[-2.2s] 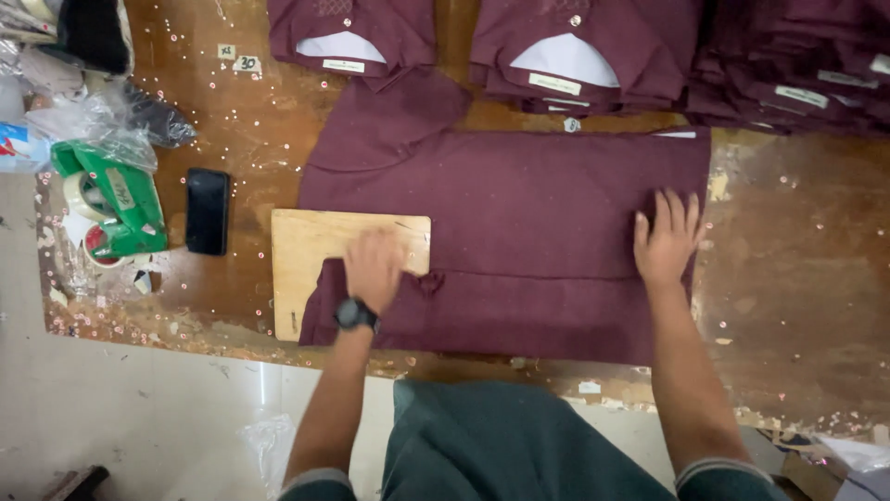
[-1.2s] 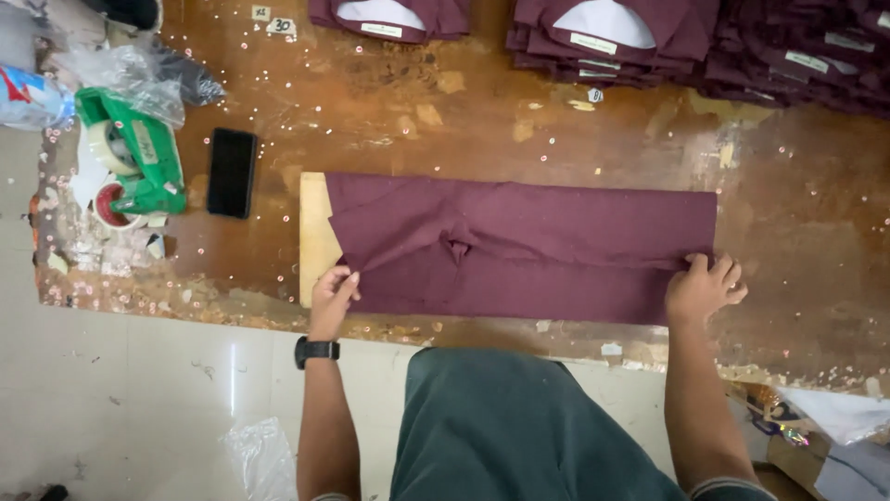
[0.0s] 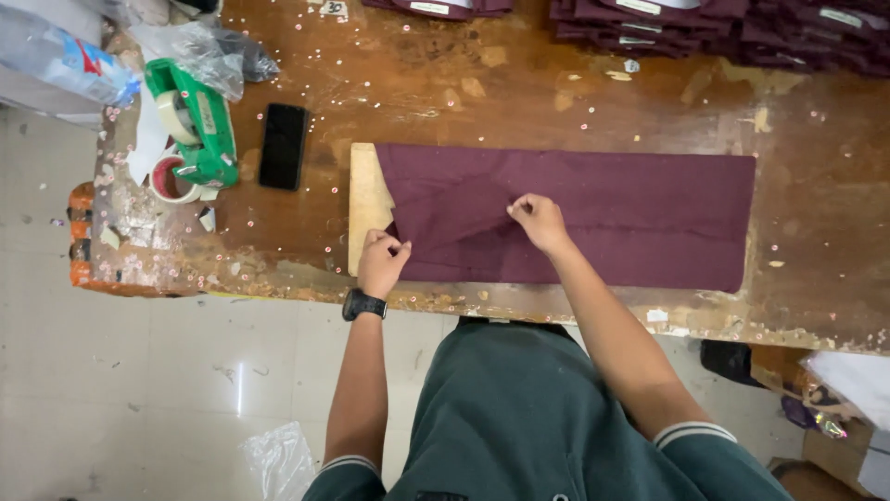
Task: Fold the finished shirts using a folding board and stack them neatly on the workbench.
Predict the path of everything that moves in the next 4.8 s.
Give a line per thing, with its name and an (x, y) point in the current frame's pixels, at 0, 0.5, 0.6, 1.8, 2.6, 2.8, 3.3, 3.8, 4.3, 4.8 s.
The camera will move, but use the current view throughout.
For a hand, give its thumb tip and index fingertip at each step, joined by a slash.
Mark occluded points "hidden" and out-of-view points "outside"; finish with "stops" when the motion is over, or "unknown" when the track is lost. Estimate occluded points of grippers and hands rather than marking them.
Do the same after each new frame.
maroon shirt: (567, 217) (569, 220) (573, 219) (573, 219) (533, 221) (531, 223) (526, 230) (460, 221) (408, 223) (413, 222)
left hand: (412, 247)/(404, 254) (520, 239)/(517, 210) (528, 244)/(522, 217) (733, 274)/(734, 245) (634, 268)/(613, 279) (589, 272)/(577, 269) (649, 301)/(619, 273) (504, 266)/(501, 268) (382, 277)/(386, 276) (347, 274)/(348, 282)
right hand: (512, 212)/(512, 209) (533, 202)/(533, 186) (542, 191)/(549, 159) (743, 206)/(740, 180) (640, 175)/(632, 156) (639, 211)/(625, 198) (665, 240)/(642, 232) (497, 215)/(498, 204) (371, 177)/(362, 159) (405, 149)/(409, 139)

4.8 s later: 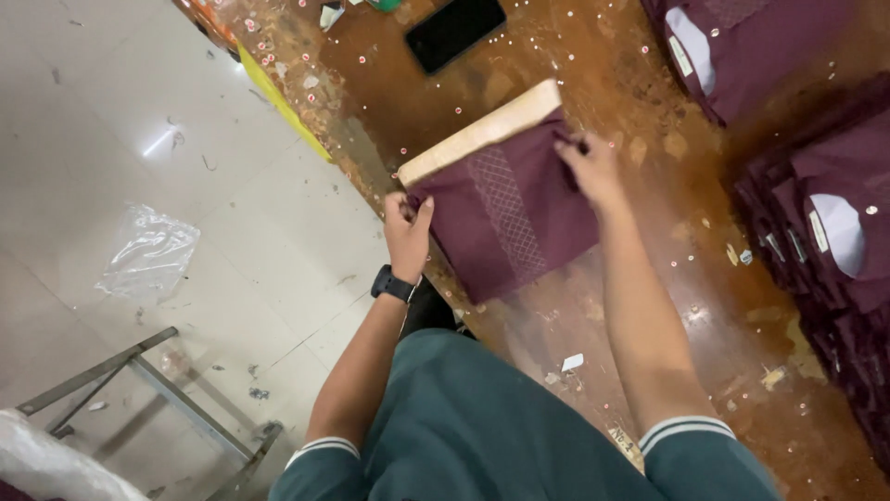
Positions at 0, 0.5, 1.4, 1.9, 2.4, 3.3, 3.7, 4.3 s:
maroon shirt: (509, 209) (533, 231) (529, 231) (530, 219) (533, 220) (565, 213) (561, 218) (571, 305)
wooden folding board: (481, 134) (534, 309) (525, 298) (531, 300) (534, 303) (665, 385) stops
left hand: (423, 198)/(411, 201) (461, 316)/(474, 311) (475, 296)/(469, 284) (468, 284)/(461, 279) (457, 200)/(454, 202) (495, 183)/(487, 172) (476, 232)/(466, 226) (482, 287)/(472, 266)
right hand: (560, 145)/(569, 140) (621, 287)/(603, 267) (597, 266)/(605, 256) (603, 267)/(612, 266) (527, 318)/(522, 317) (605, 446)/(610, 447) (600, 276)/(612, 271) (602, 372)/(632, 351)

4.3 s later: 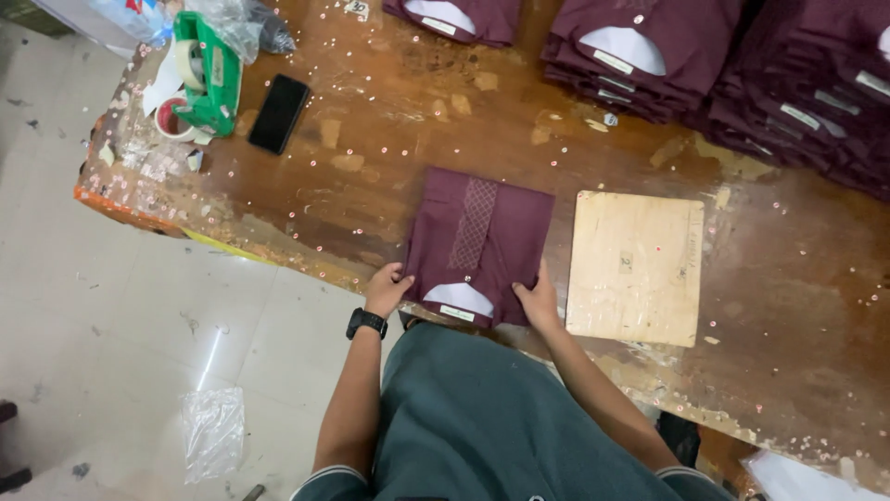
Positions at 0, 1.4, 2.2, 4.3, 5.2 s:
maroon shirt: (478, 246) outside outside hidden hidden
left hand: (412, 279)/(400, 269) outside (416, 4)/(413, 3) outside outside
right hand: (515, 279)/(536, 248) outside (520, 30)/(527, 32) (367, 362)/(356, 336) outside

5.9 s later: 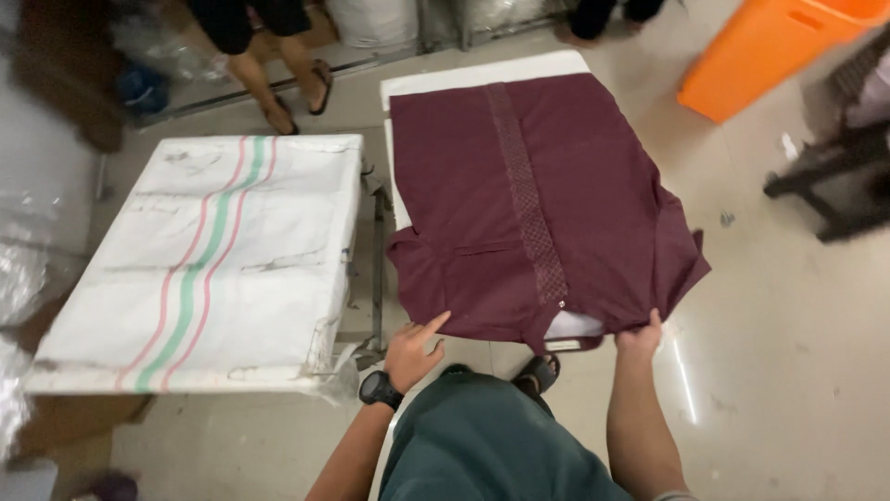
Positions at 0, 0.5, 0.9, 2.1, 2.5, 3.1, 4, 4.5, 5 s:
maroon shirt: (528, 209) (650, 343) outside outside outside outside outside outside outside
left hand: (440, 341)/(449, 314) (573, 372)/(588, 377) outside outside outside outside outside outside outside
right hand: (656, 303)/(644, 295) outside outside unknown

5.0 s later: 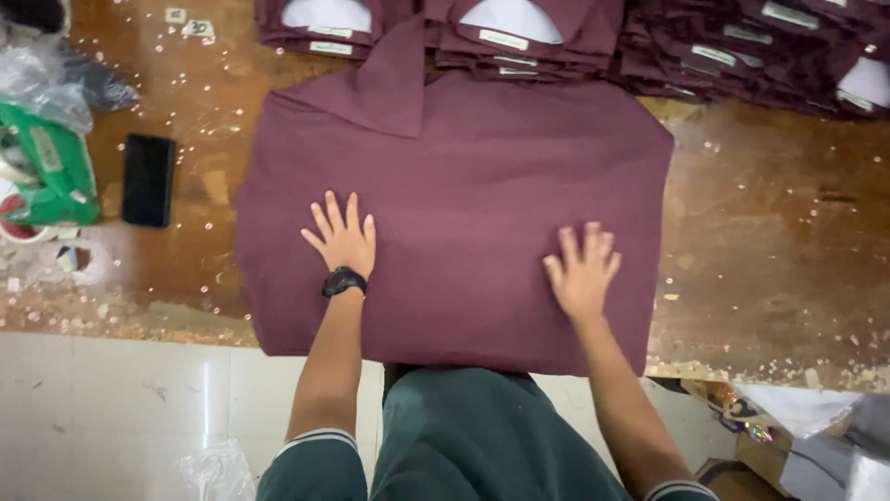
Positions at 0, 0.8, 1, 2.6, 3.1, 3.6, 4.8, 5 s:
wooden folding board: hidden hidden hidden hidden (349, 253) (283, 247) (300, 191) (300, 191)
left hand: (369, 220)/(352, 197) (307, 217)/(294, 188) (299, 220)/(288, 191) (452, 287)/(459, 273) (224, 320)/(224, 300) (216, 292)/(205, 273) (230, 335)/(214, 327) (289, 349)/(270, 337)
right hand: (557, 260)/(571, 232) (533, 248)/(549, 224) (484, 266)/(490, 238) unknown

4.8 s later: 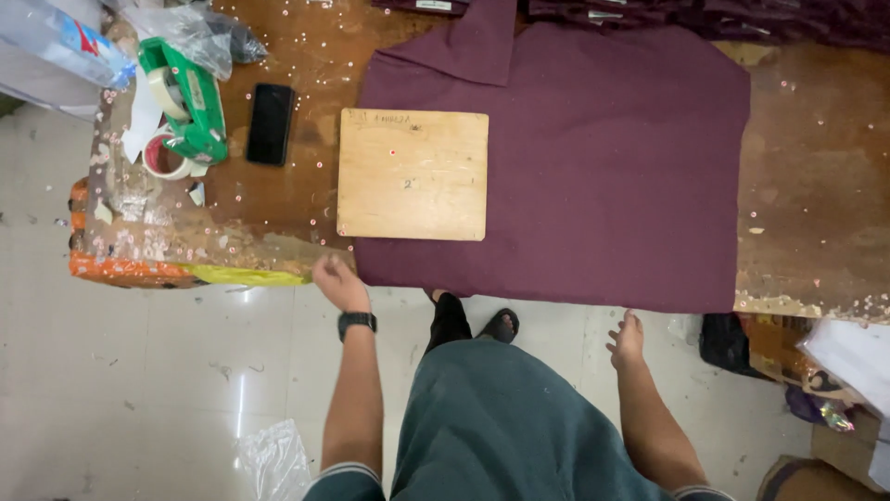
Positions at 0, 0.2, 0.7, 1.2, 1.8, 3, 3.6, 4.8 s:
maroon shirt: (556, 167) (556, 167) (566, 186) (573, 139) (567, 132) (573, 115) (569, 92) (557, 161)
left hand: (340, 263)/(325, 257) (384, 287)/(365, 279) (390, 323)/(387, 315) (391, 152)/(363, 136) (489, 210)/(494, 185) (443, 107)/(441, 80) (413, 42)/(413, 34) (380, 165)/(364, 150)
right hand: (631, 313)/(633, 318) (639, 307)/(619, 308) (697, 317)/(691, 306) (720, 202)/(747, 204) (525, 224)/(535, 203) (697, 92)/(703, 81) (684, 36)/(688, 25) (498, 139)/(502, 124)

